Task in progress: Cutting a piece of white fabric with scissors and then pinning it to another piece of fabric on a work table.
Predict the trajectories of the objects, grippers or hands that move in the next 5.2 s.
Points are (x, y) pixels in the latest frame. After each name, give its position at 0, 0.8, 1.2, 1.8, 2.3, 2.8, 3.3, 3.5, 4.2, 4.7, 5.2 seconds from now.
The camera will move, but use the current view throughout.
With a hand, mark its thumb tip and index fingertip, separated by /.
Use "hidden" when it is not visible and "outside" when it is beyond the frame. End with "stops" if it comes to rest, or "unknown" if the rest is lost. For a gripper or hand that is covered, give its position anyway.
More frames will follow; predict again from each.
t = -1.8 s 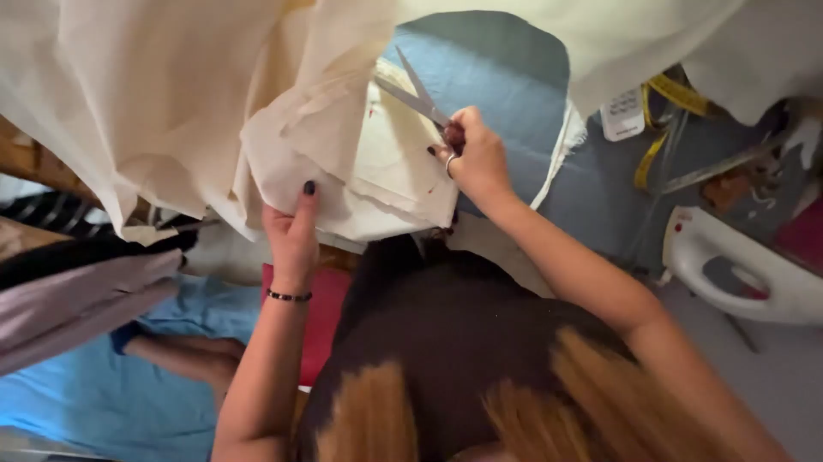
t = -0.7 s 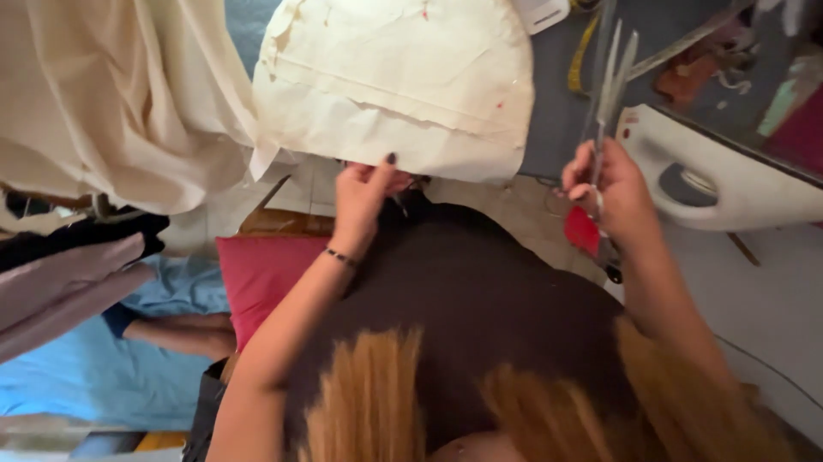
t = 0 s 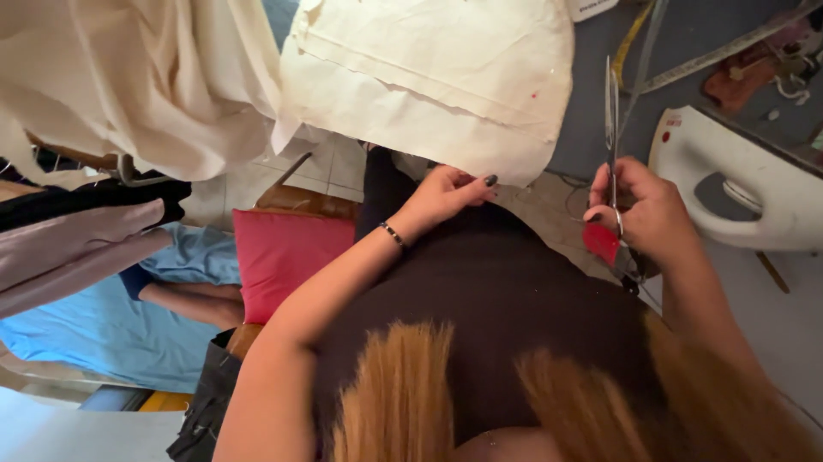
metal scissors: (612, 154) (554, 13) (580, 15) (598, 38) (407, 157) (387, 153) (365, 141) (365, 141) (400, 149) (345, 54) (333, 57)
pinned half-round white fabric piece: (431, 74) (422, 52) (437, 46) (480, 60) (477, 53) (480, 58) (482, 57) (482, 58) (471, 51) (489, 71) (502, 67)
large cream fabric sheet: (141, 77) (147, 74) (155, 75) (176, 66) (198, 94) (215, 89) (208, 88) (206, 88) (182, 80) (190, 93) (193, 97)
left hand: (493, 179)/(494, 195) (286, 117)/(287, 119) (294, 113)/(295, 115) (335, 109)/(346, 109) (312, 114)/(315, 122) (316, 119)/(321, 127) (327, 122)/(331, 124) (330, 121)/(332, 125) (315, 116)/(313, 116) (329, 119)/(323, 125) (346, 121)/(336, 139)
right hand: (582, 210)/(599, 193) (535, 61)/(572, 32) (555, 64)/(579, 50) (591, 99)/(621, 82) (428, 207)/(441, 189) (398, 204)/(411, 184) (370, 195)/(386, 166) (367, 192)/(386, 165) (428, 206)/(445, 161) (395, 83)/(395, 1) (380, 38)/outside

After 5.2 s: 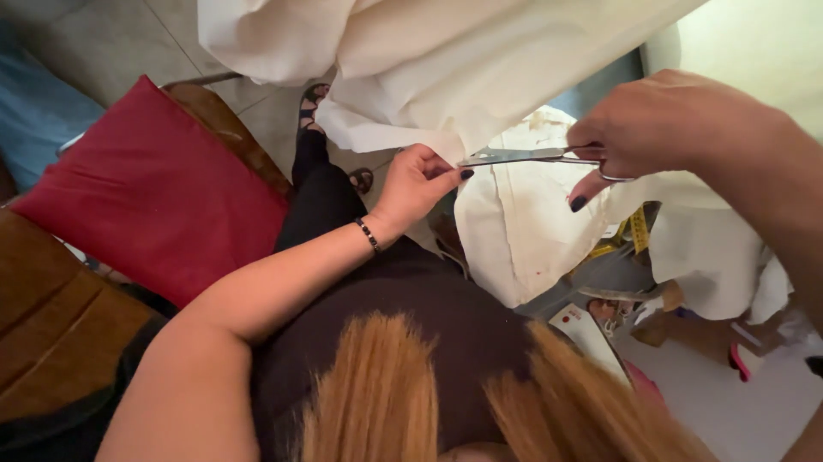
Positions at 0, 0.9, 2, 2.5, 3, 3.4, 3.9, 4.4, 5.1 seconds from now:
metal scissors: (543, 154) (511, 160) (582, 249) (589, 311) (573, 283) (589, 230) (587, 257) (574, 273) (576, 266)
pinned half-round white fabric piece: (534, 208) (533, 214) (525, 191) (525, 191) (530, 193) (531, 158) (552, 160) (564, 162) (564, 162)
large cream fabric sheet: (411, 54) (408, 48) outside stops
left hand: (466, 173)/(441, 173) (466, 173)/(468, 153) (463, 211)/(471, 202) (513, 130)/(550, 95) (510, 125)/(511, 104) (492, 70)/(485, 69) (505, 69)/(515, 44) (450, 87)/(463, 77) (460, 82)/(476, 77)
right hand: (591, 185)/(625, 155) (545, 206)/(583, 162) (543, 272)/(559, 255) (554, 307)/(565, 316) (550, 291)/(561, 300) (569, 239)/(585, 244) (554, 271)/(566, 271) (544, 279)/(555, 284) (543, 270)/(555, 277)

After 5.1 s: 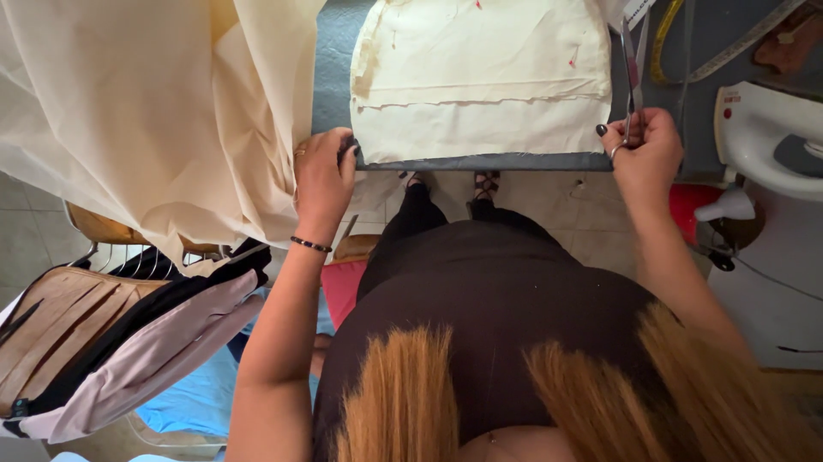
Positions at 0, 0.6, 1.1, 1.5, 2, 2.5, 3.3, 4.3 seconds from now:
metal scissors: (635, 90) (638, 91) (632, 86) (632, 88) (630, 88) (617, 124) (635, 82) (525, 169)
pinned half-round white fabric piece: (481, 67) (484, 67) (481, 70) (481, 72) (482, 71) (478, 92) (482, 88) (465, 110)
left hand: (348, 151)/(351, 136) (360, 133)/(356, 134) (360, 144)/(347, 136) (357, 146)/(347, 136) (351, 150)/(346, 134) (352, 171)/(345, 156) (357, 178)/(348, 169) (351, 178)/(350, 175)
right hand: (607, 130)/(625, 122) (606, 127)/(629, 121) (605, 128)/(625, 123) (607, 128)/(625, 123) (604, 128)/(623, 124) (596, 160)/(614, 152) (619, 133)/(633, 124) (498, 224)/(515, 204)

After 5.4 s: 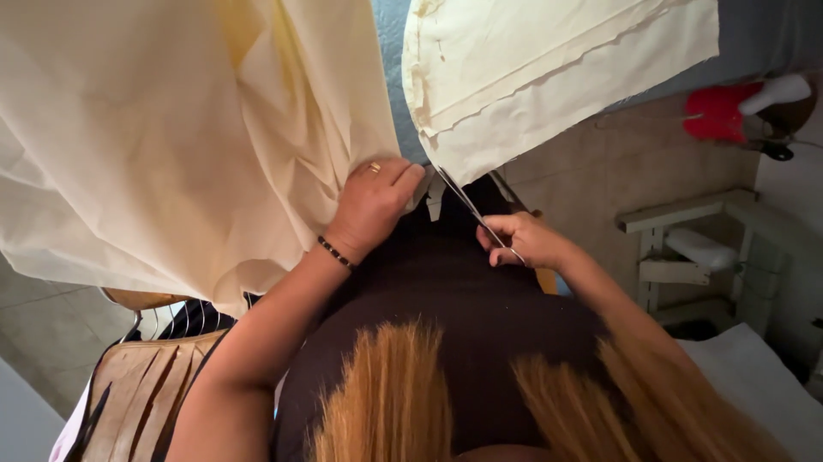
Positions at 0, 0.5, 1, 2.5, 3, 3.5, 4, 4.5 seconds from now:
metal scissors: (471, 208) (461, 201) (456, 198) (459, 201) (458, 196) (451, 186) stops
right hand: (486, 263)/(488, 246) (473, 258)/(474, 242) (458, 252)/(470, 243) (455, 250)/(473, 245) (459, 248)/(476, 239) (451, 237)/(467, 234) stops

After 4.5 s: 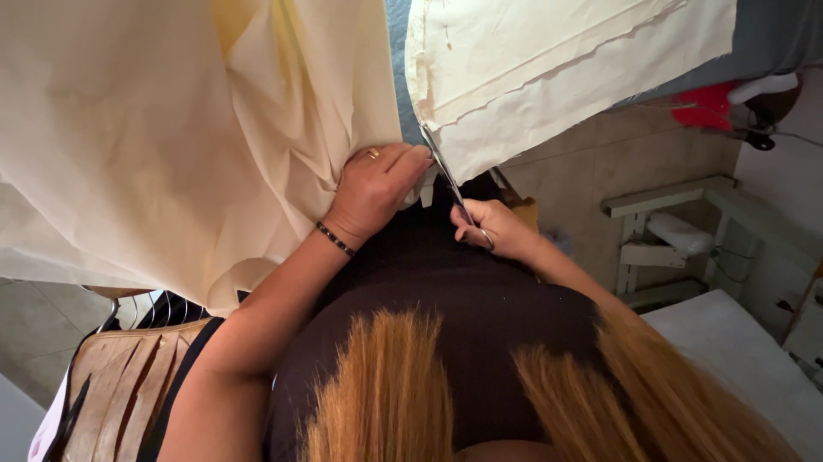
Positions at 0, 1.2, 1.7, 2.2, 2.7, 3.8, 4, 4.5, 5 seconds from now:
metal scissors: (451, 184) (447, 184) (545, 217) (707, 120) (702, 87) outside stops
pinned half-round white fabric piece: (548, 54) (548, 54) (548, 54) (548, 54) (543, 17) (537, 37) (515, 47) (533, 58) (541, 59)
left hand: (431, 159)/(427, 154) (425, 164)/(420, 164) (424, 172)/(423, 167) (450, 185)/(448, 178) (444, 161)/(444, 174) (506, 83)/(484, 26) (481, 104)/(445, 55) (491, 131)/(464, 79) (480, 145)/(454, 102)
right hand: (449, 236)/(466, 235) (446, 232)/(466, 222) (544, 267)/(564, 249) (661, 174)/(653, 169) (688, 139)/(705, 128) (721, 35)/outside (677, 29)/outside (692, 26)/outside outside

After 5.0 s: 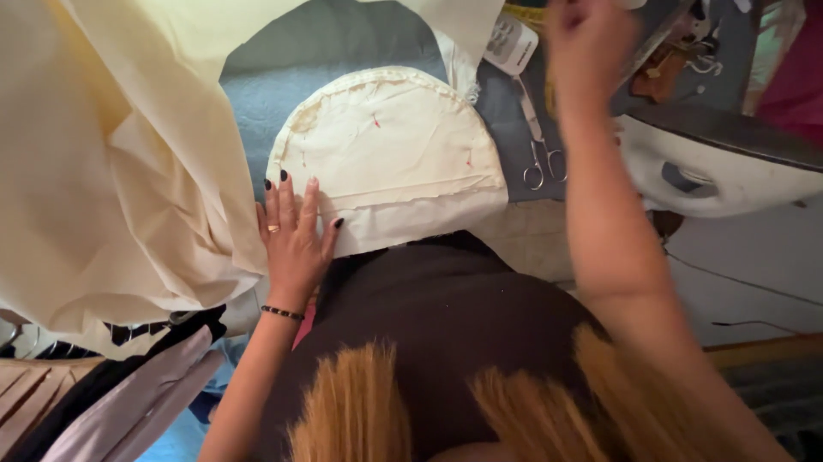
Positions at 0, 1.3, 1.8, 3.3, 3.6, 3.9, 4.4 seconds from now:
pinned half-round white fabric piece: (388, 160) (372, 115) (376, 121) stops
left hand: (336, 218)/(314, 182) (387, 207)/(373, 155) (289, 223)/(285, 205) (274, 207)/(270, 204) (347, 228)/(358, 212) (364, 229)/(363, 204) (398, 198)/(397, 192)
right hand: outside/(562, 34) (401, 235)/(387, 173) (462, 207)/(458, 185) (376, 193)/(383, 191) (378, 194)/(385, 188) (392, 196)/(395, 187) (477, 191)/(478, 184)

